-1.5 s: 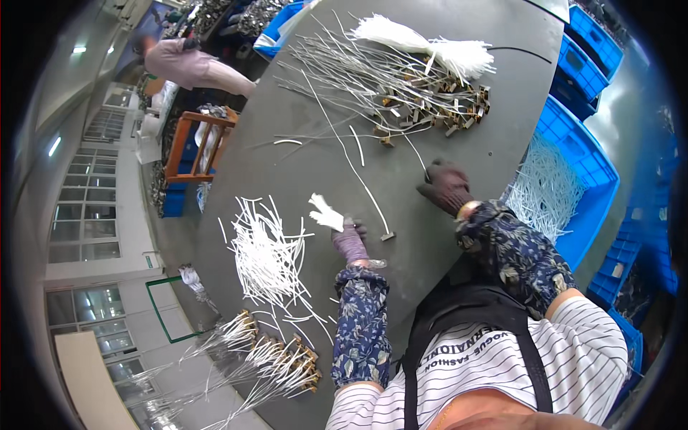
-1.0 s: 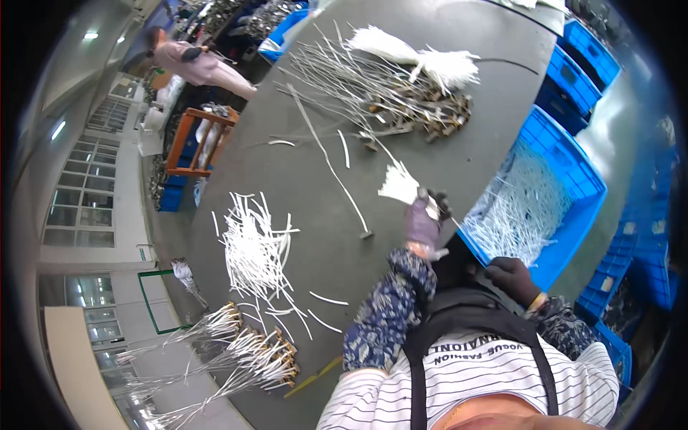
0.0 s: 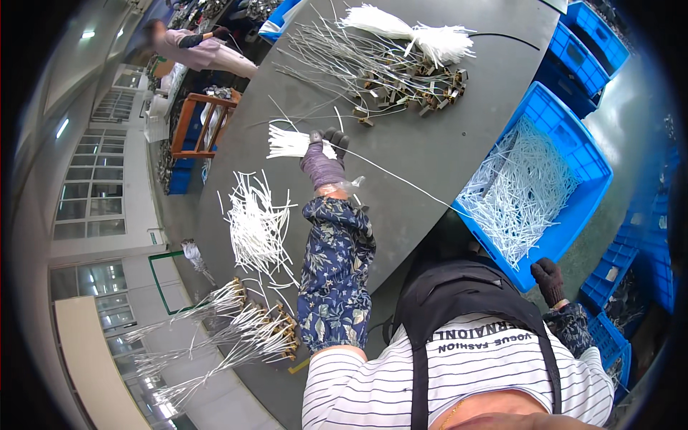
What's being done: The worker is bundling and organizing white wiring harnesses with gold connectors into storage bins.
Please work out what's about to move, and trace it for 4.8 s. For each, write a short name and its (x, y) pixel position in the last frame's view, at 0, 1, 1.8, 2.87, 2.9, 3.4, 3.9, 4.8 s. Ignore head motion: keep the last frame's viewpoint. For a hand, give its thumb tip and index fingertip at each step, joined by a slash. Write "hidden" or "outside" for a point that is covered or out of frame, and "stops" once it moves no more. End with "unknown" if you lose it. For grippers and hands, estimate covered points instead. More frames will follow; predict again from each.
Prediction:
handful of white sleeves: (292, 144) (349, 167) (332, 183) (281, 149) (286, 147) (289, 169) (374, 174) (320, 198)
white wire with gold connector: (428, 195) (395, 174) (323, 166) stops
white wire with gold connector: hidden hidden (347, 64) (423, 208) (424, 214) (424, 217) (414, 198) (322, 143)
left hand: (311, 132)/(317, 134) (398, 171)/(395, 170) (355, 186)/(359, 194) (299, 138)/(310, 140) (310, 140)/(322, 141) (307, 159)/(317, 157) (388, 179)/(399, 178) (343, 199)/(347, 205)
right hand: (534, 266)/(536, 272) (495, 245)/(495, 251) (409, 105)/(406, 97) (527, 273)/(528, 274) (527, 272)/(528, 273) (529, 276)/(530, 277) (516, 269)/(516, 268) (366, 130)/(367, 113)

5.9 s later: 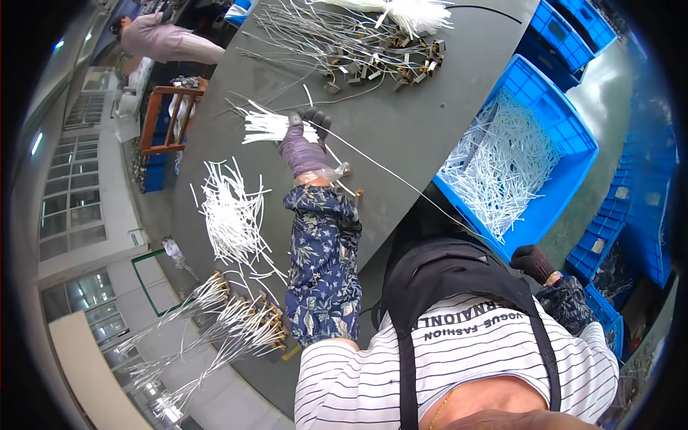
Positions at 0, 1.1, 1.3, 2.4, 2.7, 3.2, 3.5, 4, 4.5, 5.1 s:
handful of white sleeves: (272, 127) (271, 153) (269, 153) (276, 196) (296, 185) (289, 173) (318, 147) (298, 129) (278, 129) (319, 147)
white wire with gold connector: (409, 185) (406, 199) (405, 200) (354, 203) (318, 187) (282, 178) stops
white wire with gold connector: hidden hidden hidden hidden hidden (274, 64) (306, 79) (376, 156) (409, 184) (368, 234)
left hand: (293, 114)/(299, 114) (287, 140)/(295, 139) (283, 141)/(290, 140) (277, 183)/(284, 174) (318, 182)/(316, 186) (305, 176)/(311, 182) (334, 147)/(348, 146) (321, 118)/(329, 117) (296, 116)/(303, 115) (340, 138)/(351, 141)
right hand: (515, 264)/(516, 265) (520, 265)/(520, 262) (519, 263)/(521, 263) (476, 249)/(478, 245) (430, 222)/(426, 211) (323, 108)/(325, 86) (366, 142)/(373, 148) (510, 262)/(512, 264) (523, 264)/(523, 264) (520, 263)/(520, 261)

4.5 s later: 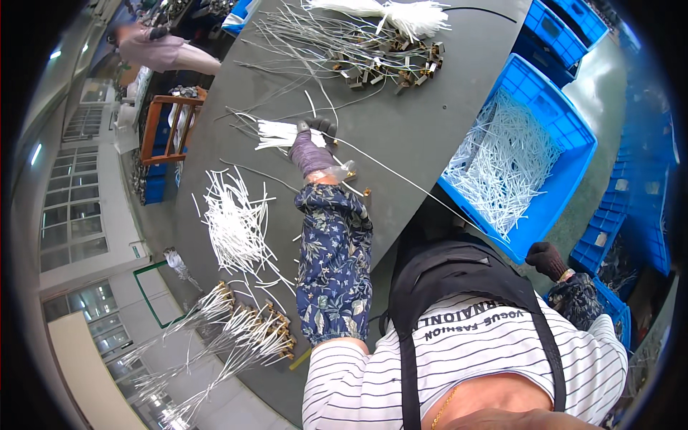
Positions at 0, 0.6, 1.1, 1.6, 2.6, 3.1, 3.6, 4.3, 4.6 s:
handful of white sleeves: (282, 134) (324, 151) (296, 155) (292, 149) (357, 173) (319, 173) (292, 177) (284, 134) (237, 138)
white wire with gold connector: (414, 186) (376, 236) (394, 244) (394, 250) (362, 154) (300, 147) (300, 147) hidden hidden
white wire with gold connector: (306, 62) (306, 62) (306, 62) (306, 62) (306, 62) (306, 62) (276, 88) (406, 185) (390, 183)
left hand: (300, 121)/(307, 120) (345, 142)/(356, 144) (318, 149)/(327, 148) (319, 145)/(327, 147) (387, 169)/(397, 171) (336, 179)/(337, 182) (313, 167)/(327, 166) (305, 124)/(316, 125) (254, 123)/(266, 120)
right hand: (530, 260)/(530, 260) (526, 259)/(527, 258) (529, 256)/(531, 254) (529, 255)/(530, 253) (479, 222)/(476, 219) (362, 188)/(365, 181) (355, 157)/(343, 153) (512, 253)/(513, 257) (505, 242)/(507, 245)

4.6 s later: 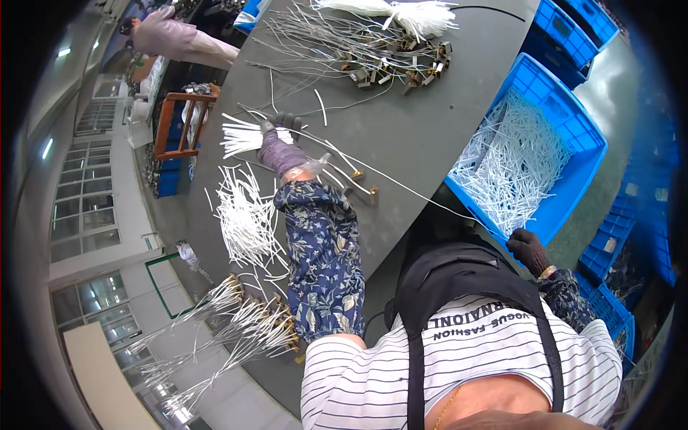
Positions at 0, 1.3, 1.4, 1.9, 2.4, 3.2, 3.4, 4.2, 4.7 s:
handful of white sleeves: (247, 137) (294, 169) (295, 170) (379, 129) (350, 88) (342, 130) (279, 126) (301, 144) (262, 159)
white wire with gold connector: (396, 183) (326, 144) stops
white wire with gold connector: hidden hidden hidden (386, 87) (406, 114) (440, 183) (424, 181) (427, 193) (412, 193)
left hand: (264, 122)/(276, 119) (316, 172)/(319, 181) (315, 174)/(319, 183) (398, 128)/(411, 129) (368, 84)/(385, 86) (367, 125)/(377, 125) (301, 112)/(308, 111) (327, 138)/(337, 140) (271, 144)/(281, 141)
right hand: (511, 244)/(512, 248) (417, 137)/(418, 109) (431, 93)/(430, 71) (438, 162)/(439, 159) (496, 215)/(503, 211) (528, 268)/(530, 271) (527, 262)/(526, 266) (521, 258)/(521, 261) (519, 260)/(519, 263)

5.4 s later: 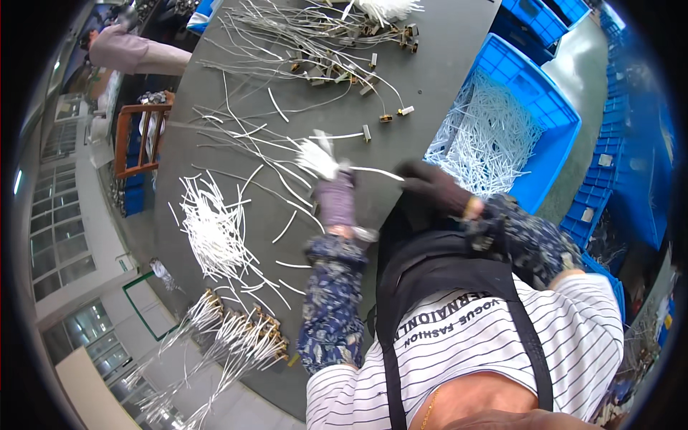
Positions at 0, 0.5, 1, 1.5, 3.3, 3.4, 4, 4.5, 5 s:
handful of white sleeves: (317, 158) (305, 152) (244, 134) (286, 123) (336, 141) (357, 131) (224, 137) (323, 144) (311, 153)
white wire with gold connector: (360, 67) (342, 57) (387, 168) (380, 156) hidden hidden hidden hidden hidden
white wire with gold connector: hidden hidden (362, 65) (362, 65) (340, 83) (370, 112) (392, 160) (376, 155) (283, 143)
left hand: (335, 159)/(332, 163) (329, 150)/(339, 149) (268, 115)/(278, 112) (320, 122)/(333, 127) (357, 142)/(368, 143) (373, 131)/(382, 132) (240, 120)/(250, 116) (343, 142)/(357, 142) (331, 161)/(332, 167)
right hand: (410, 191)/(408, 177) (393, 126)/(389, 114) (507, 237)/(509, 246) (498, 226)/(502, 235) (421, 145)/(421, 143) (465, 211)/(464, 216) (506, 231)/(507, 239) (491, 222)/(493, 229) (359, 161)/(354, 126)

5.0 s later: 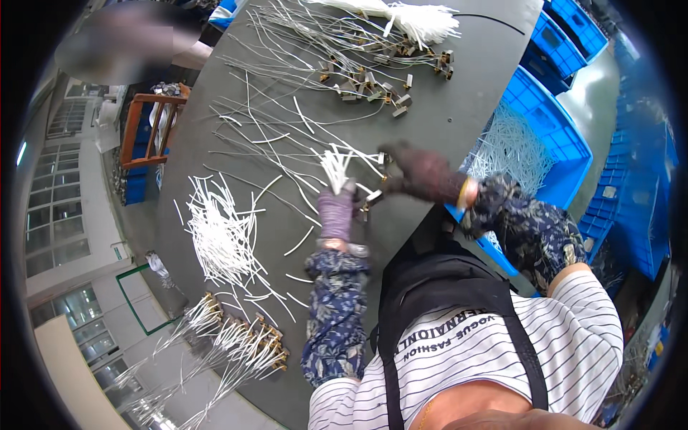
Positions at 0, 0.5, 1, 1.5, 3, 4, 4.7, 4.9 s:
handful of white sleeves: (335, 170) (336, 153) (257, 144) (281, 162) (297, 180) (321, 172) (269, 155) (373, 185)
white wire with gold connector: hidden (342, 124) (409, 185) (415, 202) hidden hidden hidden hidden
white wire with gold connector: hidden hidden hidden hidden (317, 124) (333, 153) (399, 203) (387, 176)
left hand: (355, 180)/(354, 185) (352, 145)/(365, 144) (281, 127)/(291, 127) (307, 148)/(317, 149) (318, 184)/(323, 194) (336, 162)/(346, 158) (314, 149)/(323, 148) (398, 183)/(405, 181)
right hand: (387, 185)/(383, 148) (432, 210)/(429, 200) (513, 270)/(520, 265) (518, 266)/(524, 262) (386, 102)/(379, 77) (444, 211)/(441, 204) (508, 258)/(512, 264) (494, 247)/(497, 253)

